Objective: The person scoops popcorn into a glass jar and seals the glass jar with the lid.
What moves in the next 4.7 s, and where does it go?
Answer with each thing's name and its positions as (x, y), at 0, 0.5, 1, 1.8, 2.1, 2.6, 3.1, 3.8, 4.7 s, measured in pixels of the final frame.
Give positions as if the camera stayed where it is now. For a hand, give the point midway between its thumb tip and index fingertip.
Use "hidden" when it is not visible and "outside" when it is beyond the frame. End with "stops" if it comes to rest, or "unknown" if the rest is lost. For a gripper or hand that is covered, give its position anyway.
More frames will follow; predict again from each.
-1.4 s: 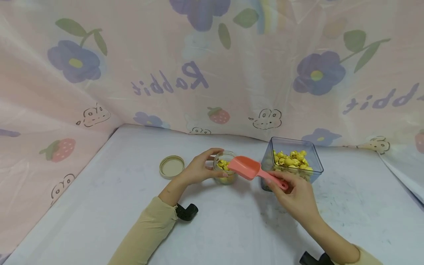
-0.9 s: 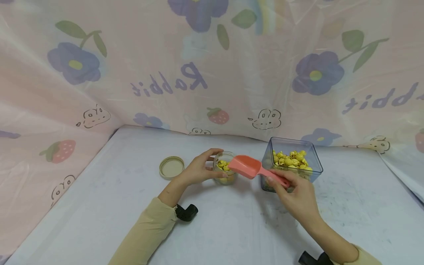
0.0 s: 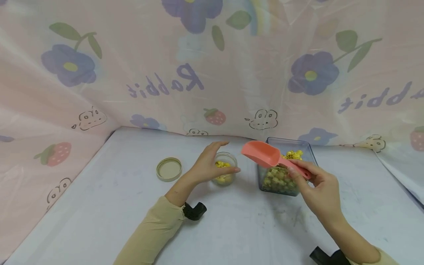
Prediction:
pink plastic scoop: (272, 158) (286, 155) (301, 155) (311, 158) (312, 159) (312, 160) (312, 158) stops
left hand: (236, 156) (245, 153) (256, 153) (271, 152) (276, 151) stops
right hand: (293, 168) (308, 166) (324, 167) (333, 165) (335, 165) (333, 165) (332, 162) (330, 162) (326, 156)

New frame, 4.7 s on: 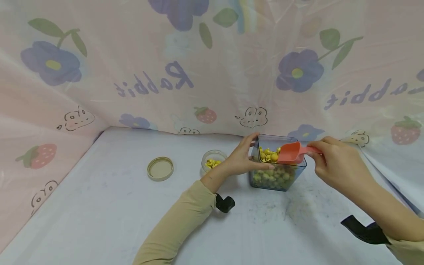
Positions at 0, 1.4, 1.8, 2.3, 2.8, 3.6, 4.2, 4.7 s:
pink plastic scoop: (297, 152) (288, 155) (284, 155) (284, 156) (281, 156) (289, 155) (290, 153) (291, 150)
scoopful of popcorn: hidden hidden hidden hidden hidden (264, 157) (265, 151) (267, 148)
right hand: (312, 151) (304, 158) (299, 156) (299, 157) (295, 157) (304, 155) stops

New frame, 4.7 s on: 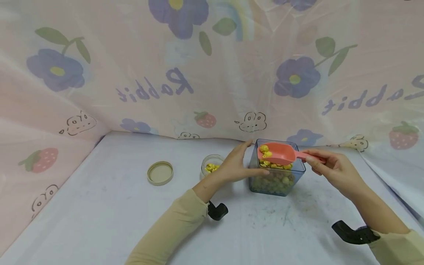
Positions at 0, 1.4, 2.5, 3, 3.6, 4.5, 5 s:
pink plastic scoop: (290, 154) (261, 167) (241, 171) (239, 169) (242, 165) (244, 171) (245, 171)
scoopful of popcorn: (266, 152) (243, 162) (228, 168) (227, 167) (215, 166) hidden hidden
left hand: (262, 155) (224, 164) (218, 166) stops
right hand: (305, 158) (282, 173) (255, 178) (251, 174) (251, 168) (258, 179) (260, 180)

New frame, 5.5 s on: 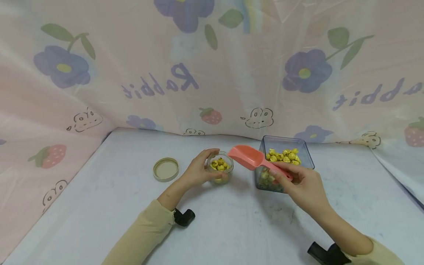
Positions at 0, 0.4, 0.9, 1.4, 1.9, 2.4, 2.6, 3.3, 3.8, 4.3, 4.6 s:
pink plastic scoop: (257, 160) (265, 156) (280, 151) (294, 148) (298, 155) (299, 156) (302, 155) (305, 154) (302, 151) (292, 153) (290, 155)
left hand: (224, 163) (225, 163) (232, 154) (246, 147) (261, 150) (271, 151) (272, 150) (276, 149) stops
right hand: (275, 171) (284, 166) (299, 160) (314, 156) (318, 159) (318, 159) (320, 157) (321, 156) (315, 152) (304, 150) (302, 153)

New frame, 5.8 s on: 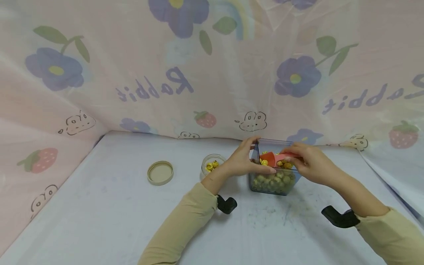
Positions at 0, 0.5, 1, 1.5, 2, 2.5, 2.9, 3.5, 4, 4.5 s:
pink plastic scoop: (274, 158) (284, 159) (286, 159) (286, 159) (288, 156) (291, 153) (289, 151) (281, 152) (268, 158) (262, 163)
scoopful of popcorn: (264, 163) (266, 161) (267, 161) (266, 161) (268, 155) (270, 149) (268, 147) (259, 148) (247, 154) (243, 157)
left hand: (270, 152) (269, 153) (269, 152) (269, 152) (269, 152) (268, 153) (256, 156) (235, 160) (222, 162) (218, 166)
right hand: (287, 158) (295, 160) (299, 159) (300, 159) (306, 157) (308, 156) (307, 155) (299, 158) (289, 163) (282, 169)

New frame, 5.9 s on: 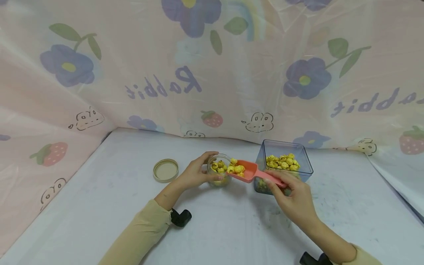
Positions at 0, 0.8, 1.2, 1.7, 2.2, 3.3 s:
pink plastic scoop: (254, 172) (250, 169) (250, 167) (251, 163) (255, 159) (286, 144)
scoopful of popcorn: (235, 168) (238, 168) (236, 167) (221, 167) (221, 167) hidden
right hand: (269, 178) (263, 174) (262, 170) (263, 167) (271, 164) (306, 151)

